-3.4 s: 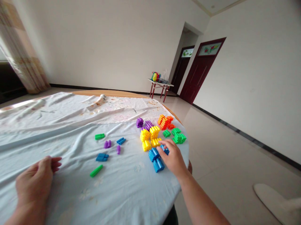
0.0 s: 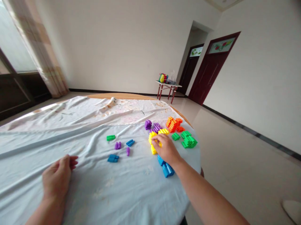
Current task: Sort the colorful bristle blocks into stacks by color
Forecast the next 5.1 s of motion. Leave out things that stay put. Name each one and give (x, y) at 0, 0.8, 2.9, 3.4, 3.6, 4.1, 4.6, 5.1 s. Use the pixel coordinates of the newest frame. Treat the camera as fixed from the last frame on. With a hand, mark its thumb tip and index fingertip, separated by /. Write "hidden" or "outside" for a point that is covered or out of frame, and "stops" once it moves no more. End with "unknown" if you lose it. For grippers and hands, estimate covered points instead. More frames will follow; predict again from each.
blue bristle block: (113, 158) (112, 167) (179, 159) (176, 148) (175, 149) (172, 150) stops
small blue bristle block: (130, 142) (130, 142) (130, 142) (130, 142) (130, 142) (130, 142) (128, 143) (120, 156)
right hand: (153, 141)/(151, 141) (117, 166)/(109, 161) (181, 163)/(181, 156) (177, 150)/(177, 145) (174, 150)/(175, 146) (141, 150)/(139, 145) (126, 146)/(127, 142) (118, 144)/(114, 140)

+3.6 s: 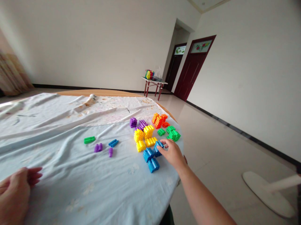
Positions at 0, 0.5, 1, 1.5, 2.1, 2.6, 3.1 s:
small blue bristle block: (113, 143) (113, 143) (110, 145) (101, 160) stops
green bristle block: (89, 140) (89, 140) (89, 140) (89, 140) (89, 145) (100, 160) (97, 169)
right hand: (159, 146)/(160, 142) (123, 151)/(122, 145) (108, 148)/(109, 144) (98, 147)/(93, 143) (88, 147)/(86, 144) (97, 166)/(94, 160) (94, 176)/(95, 163)

